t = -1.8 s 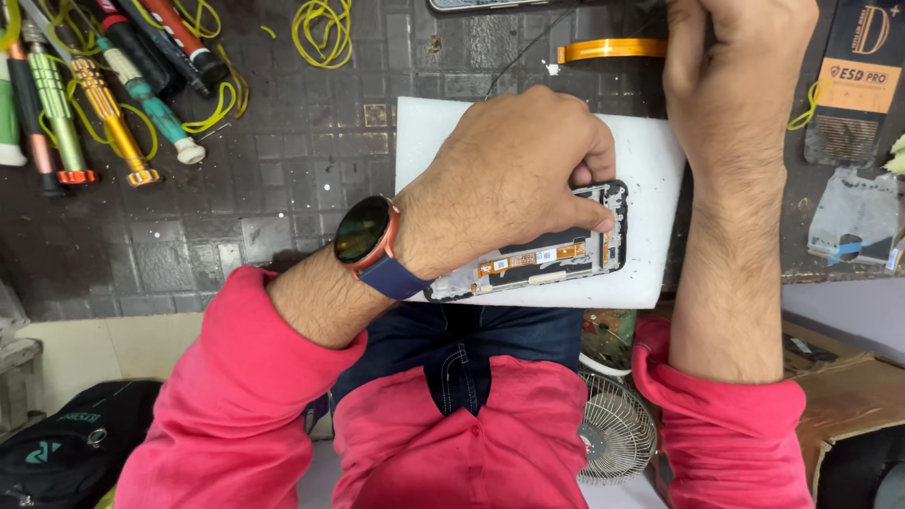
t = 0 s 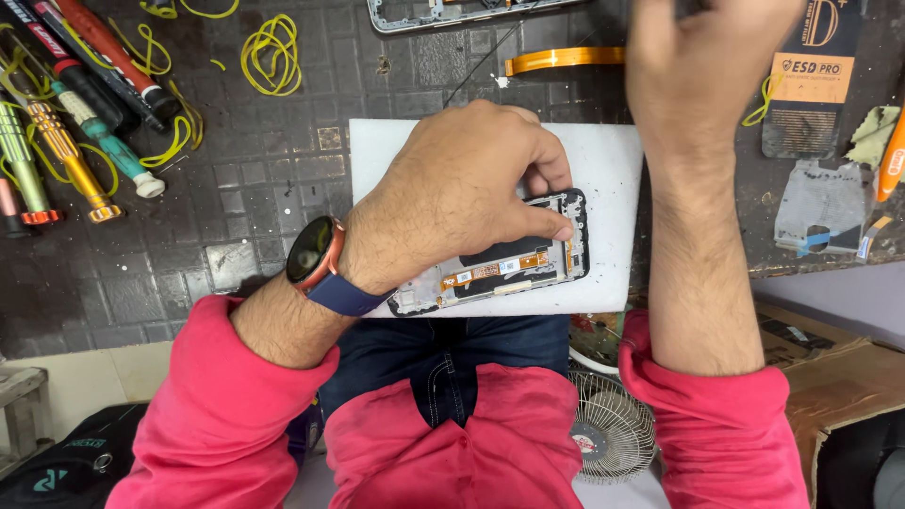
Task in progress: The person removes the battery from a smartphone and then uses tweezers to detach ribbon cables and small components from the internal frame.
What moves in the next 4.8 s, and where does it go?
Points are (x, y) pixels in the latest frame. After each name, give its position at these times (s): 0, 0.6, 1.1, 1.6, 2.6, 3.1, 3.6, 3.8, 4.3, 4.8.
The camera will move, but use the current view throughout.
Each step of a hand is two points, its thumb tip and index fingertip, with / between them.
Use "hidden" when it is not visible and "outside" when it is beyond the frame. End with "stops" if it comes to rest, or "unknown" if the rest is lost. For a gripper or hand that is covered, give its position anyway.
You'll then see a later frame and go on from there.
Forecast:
metal tweezers: hidden hidden hidden hidden hidden (677, 351) (666, 347) (650, 346) (639, 347) (633, 346)
left hand: (559, 232)/(546, 188) (567, 226)/(555, 189) (568, 204)/(561, 188) (581, 202)/(561, 192) (567, 213)/(566, 180) (574, 210)/(572, 185) stops
right hand: outside/(697, 6) (885, 24)/(827, 47) unknown

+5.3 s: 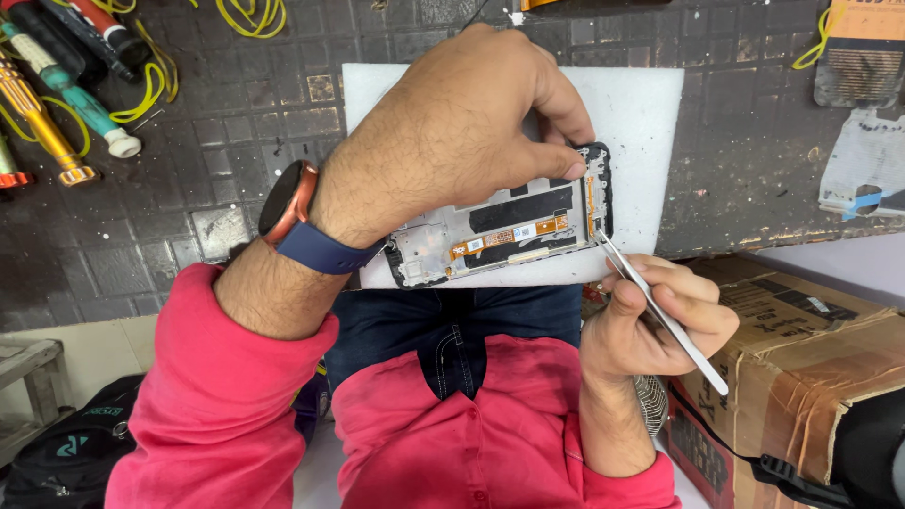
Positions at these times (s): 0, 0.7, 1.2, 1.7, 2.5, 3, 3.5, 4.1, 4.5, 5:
metal tweezers: (662, 311) (692, 313) (679, 320) (687, 311) (632, 283) (606, 286) (595, 282) (603, 278) (608, 281) (611, 283)
right hand: (624, 291)/(670, 295) (597, 268)/(657, 265) (605, 273)/(662, 280) (620, 274)/(670, 276) (595, 247)/(625, 223) (605, 245)/(609, 228) (606, 255)/(611, 241) (614, 260)/(613, 236) (606, 255)/(617, 233) (595, 252)/(621, 237)

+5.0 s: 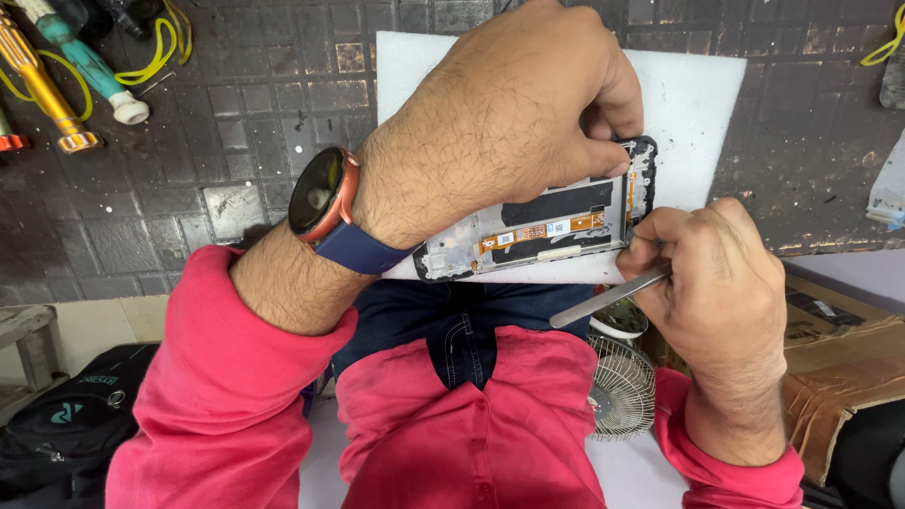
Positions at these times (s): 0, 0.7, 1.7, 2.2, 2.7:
metal tweezers: (639, 283) (645, 284) (668, 299) (729, 276) outside
small thin orange ribbon cable: (631, 192) (630, 195) (667, 211) hidden hidden
right hand: (622, 249)/(656, 236) (628, 229)/(658, 230) (672, 222)/(693, 238) (746, 176)/(768, 187) outside

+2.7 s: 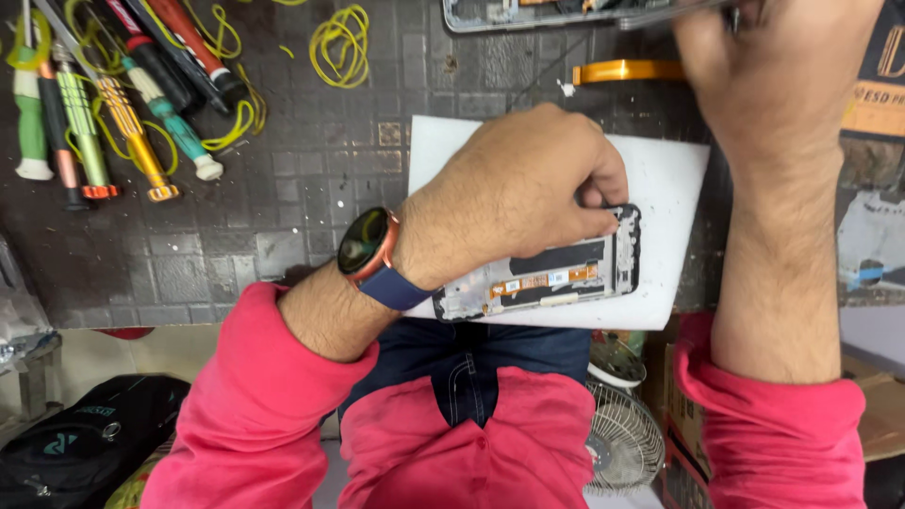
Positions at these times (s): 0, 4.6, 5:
smartphone internal frame: (537, 266) (541, 186) (553, 197)
left hand: (603, 223)/(606, 201) (608, 121)/(606, 86) (637, 148)/(634, 94)
right hand: (717, 9)/(720, 8) (789, 36)/(793, 36) (662, 120)/(659, 118)

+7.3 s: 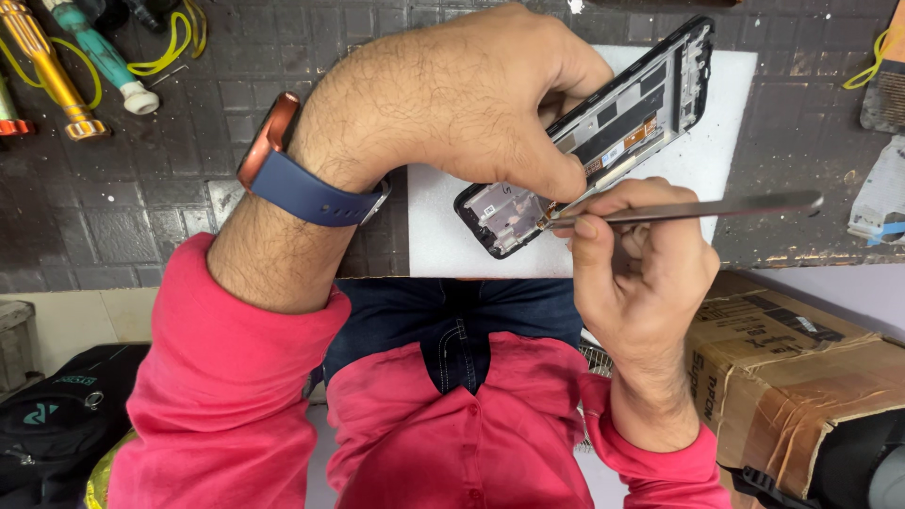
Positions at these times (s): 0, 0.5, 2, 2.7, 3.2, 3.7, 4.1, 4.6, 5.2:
metal tweezers: (684, 211) (657, 139) (649, 126) (649, 131) (681, 181) (689, 179) (690, 177) (693, 181) (690, 173)
left hand: (570, 192)/(580, 147) (569, 190)/(583, 153) (568, 187)/(579, 148) (575, 193)/(584, 153) (568, 192)/(567, 149) (567, 197)/(564, 145) (568, 194)/(570, 151) (564, 190)/(565, 146) (571, 193)/(559, 139)
right hand: (587, 203)/(607, 203) (576, 184)/(584, 177) (578, 180)/(586, 176) (571, 190)/(581, 180) (572, 215)/(584, 200) (575, 207)/(588, 200) (581, 212)/(593, 201) (582, 214)/(596, 187) (586, 208)/(589, 194)

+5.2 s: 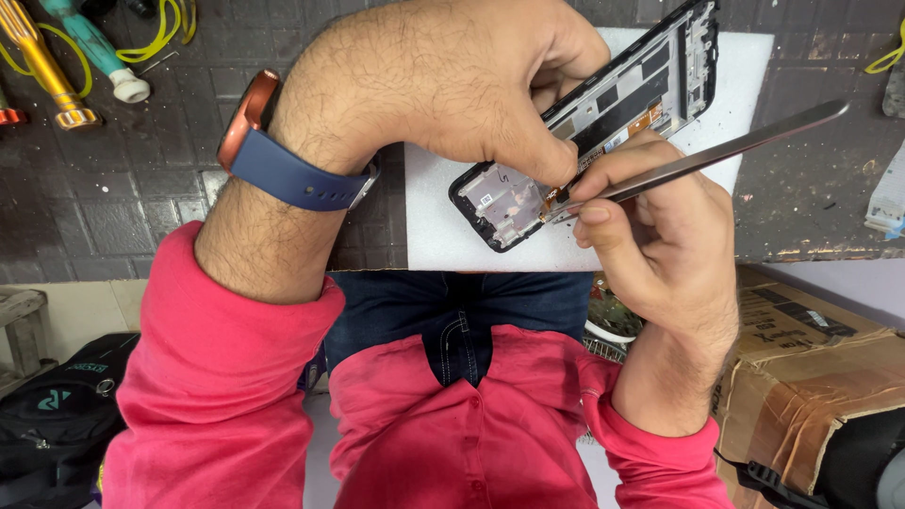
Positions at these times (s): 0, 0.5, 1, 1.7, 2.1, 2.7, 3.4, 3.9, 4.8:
metal tweezers: (693, 161) (689, 162) (688, 164) (687, 188) (689, 172) (598, 294) (544, 306) (529, 309) (518, 293)
left hand: (567, 183)/(555, 126) (569, 186)/(559, 128) (567, 183)/(543, 126) (566, 187)/(540, 130) (565, 188)/(536, 130) (547, 174)/(535, 127) (552, 168)/(523, 118) (551, 167)/(531, 118) (552, 167)/(533, 124)
right hand: (584, 198)/(587, 184) (574, 199)/(583, 185) (571, 202)/(581, 190) (563, 202)/(580, 199) (574, 197)/(588, 195) (587, 230)/(580, 215) (568, 243)/(544, 214) (577, 249)/(555, 220) (572, 227)/(573, 204)

